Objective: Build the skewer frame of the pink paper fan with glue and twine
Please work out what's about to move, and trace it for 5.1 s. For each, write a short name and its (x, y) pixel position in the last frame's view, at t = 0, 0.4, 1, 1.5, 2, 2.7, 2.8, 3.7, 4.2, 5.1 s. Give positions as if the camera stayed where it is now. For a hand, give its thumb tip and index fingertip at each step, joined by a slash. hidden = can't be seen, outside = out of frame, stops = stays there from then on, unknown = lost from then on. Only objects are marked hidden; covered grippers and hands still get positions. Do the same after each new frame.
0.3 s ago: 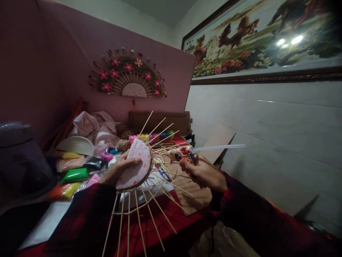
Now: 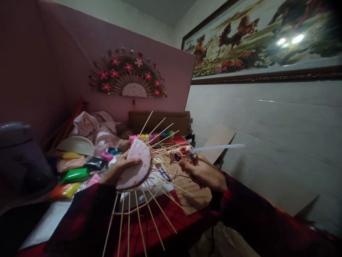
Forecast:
pink paper fan with skewer and twine frame: (137, 168) (138, 168) (137, 168) (137, 168) (135, 167) (130, 165) (131, 164) (134, 168) stops
floral hot glue gun: (184, 153) (185, 153) (188, 153) (194, 148) (208, 141) (189, 162) (189, 161) hidden hidden hidden
left hand: (143, 160)/(139, 159) (143, 160)/(140, 159) (143, 160)/(141, 157) (143, 159)/(141, 158) (140, 159)/(138, 159) (133, 156)/(135, 156) (133, 157)/(135, 156) (137, 160)/(138, 159) (138, 161)/(138, 160) (139, 162)/(144, 157)
right hand: (178, 161)/(186, 173) (179, 161)/(187, 174) (182, 158)/(186, 170) (193, 150)/(186, 161) (204, 141)/(199, 148) (191, 165)/(192, 159) (186, 161)/(185, 155) (165, 150)/(166, 152) (166, 148)/(166, 151) (170, 149)/(169, 153)

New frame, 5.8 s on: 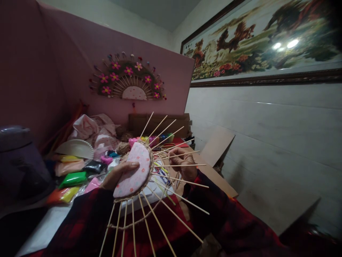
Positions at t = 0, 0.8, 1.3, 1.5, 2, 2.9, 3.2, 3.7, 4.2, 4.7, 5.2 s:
pink paper fan with skewer and twine frame: (136, 173) (133, 173) (133, 173) (134, 174) (137, 177) (136, 177) (135, 175) (135, 176) (137, 176) (142, 179) (143, 180)
floral hot glue gun: hidden hidden (189, 165) (189, 165) (189, 165) (189, 165) (190, 165) (191, 165) (217, 145) (188, 156) (186, 155)
left hand: (139, 165)/(143, 163) (137, 164)/(141, 161) (138, 165)/(142, 160) (139, 166)/(143, 163) (141, 169)/(148, 162) (141, 165)/(146, 160) (140, 164)/(141, 159) (142, 164)/(141, 160) (143, 164)/(143, 162) (151, 168)/(148, 168) (151, 168)/(150, 167)
right hand: (170, 153)/(170, 157) (174, 145)/(175, 146) (189, 130)/(189, 128) (188, 127)/(190, 125) unknown

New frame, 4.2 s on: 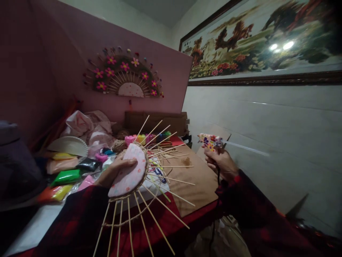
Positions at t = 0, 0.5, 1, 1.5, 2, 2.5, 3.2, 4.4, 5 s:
pink paper fan with skewer and twine frame: (131, 173) (137, 177) stops
floral hot glue gun: (212, 143) (183, 153) (181, 153) (180, 153) (180, 153) (180, 153) (179, 153) (181, 153) (196, 142)
left hand: (138, 161)/(138, 160) (146, 165)/(144, 166) stops
right hand: (203, 149)/(203, 149) (180, 160)/(185, 173) (177, 159)/(182, 172) (176, 159)/(181, 172) (176, 159)/(181, 172) (175, 160)/(180, 172) (175, 159)/(180, 172) (177, 158)/(180, 171) (195, 147)/(187, 150)

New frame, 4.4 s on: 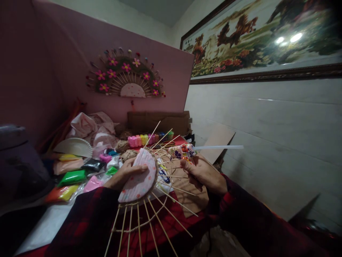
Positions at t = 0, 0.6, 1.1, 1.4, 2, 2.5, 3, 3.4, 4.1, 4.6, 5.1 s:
pink paper fan with skewer and twine frame: (141, 178) (140, 178) (134, 174) (134, 174) (139, 180) (139, 181) (139, 182) (140, 183) stops
floral hot glue gun: (185, 153) (200, 142) hidden hidden hidden hidden hidden hidden hidden hidden hidden
left hand: (149, 167)/(149, 166) (148, 166)/(148, 166) (140, 161)/(140, 159) (141, 163)/(142, 160) (145, 165)/(149, 164) (145, 167)/(150, 165) (146, 168)/(149, 167) (147, 169)/(150, 168) (146, 170)/(151, 167) stops
right hand: (180, 158)/(184, 171) (199, 147)/(191, 150) unknown

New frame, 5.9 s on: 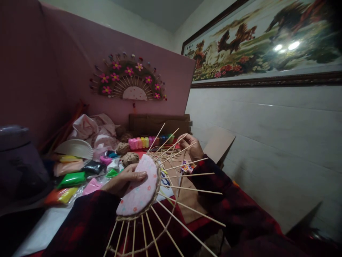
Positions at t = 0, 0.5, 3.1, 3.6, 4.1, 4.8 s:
floral hot glue gun: (186, 167) (186, 167) hidden (191, 154) (180, 155) (179, 154)
left hand: (148, 176)/(154, 173) (149, 177)/(154, 175) (147, 169)/(145, 167) (155, 177)/(152, 175) stops
right hand: (178, 139)/(180, 141) (185, 129)/(185, 132) unknown

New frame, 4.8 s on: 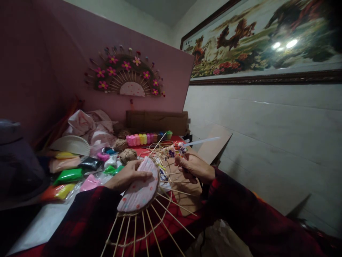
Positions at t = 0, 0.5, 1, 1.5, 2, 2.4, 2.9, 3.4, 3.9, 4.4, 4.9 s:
pink paper fan with skewer and twine frame: (141, 188) (141, 188) (141, 188) (141, 188) (140, 188) (141, 188) (140, 188) (141, 188) (141, 188) (140, 188) (132, 178)
floral hot glue gun: (177, 150) (177, 150) (178, 150) (178, 149) (179, 149) (177, 149) (178, 149) (179, 147) (178, 148) (179, 143) (197, 142)
left hand: (153, 175)/(152, 171) (152, 175)/(153, 171) (153, 175)/(151, 171) (153, 175)/(152, 171) (153, 174)/(151, 171) (153, 174)/(151, 171) (153, 174)/(151, 171) (152, 174)/(150, 171) (152, 173)/(150, 171) (152, 173)/(151, 169) (143, 162)/(140, 160)
right hand: (174, 155)/(178, 163) (175, 154)/(177, 164) (175, 154)/(178, 164) (176, 153)/(179, 162) (177, 152)/(179, 162) (174, 153)/(179, 162) (175, 151)/(179, 161) (178, 148)/(178, 160) (175, 149)/(176, 160) (178, 144)/(176, 156) (196, 141)/(193, 147)

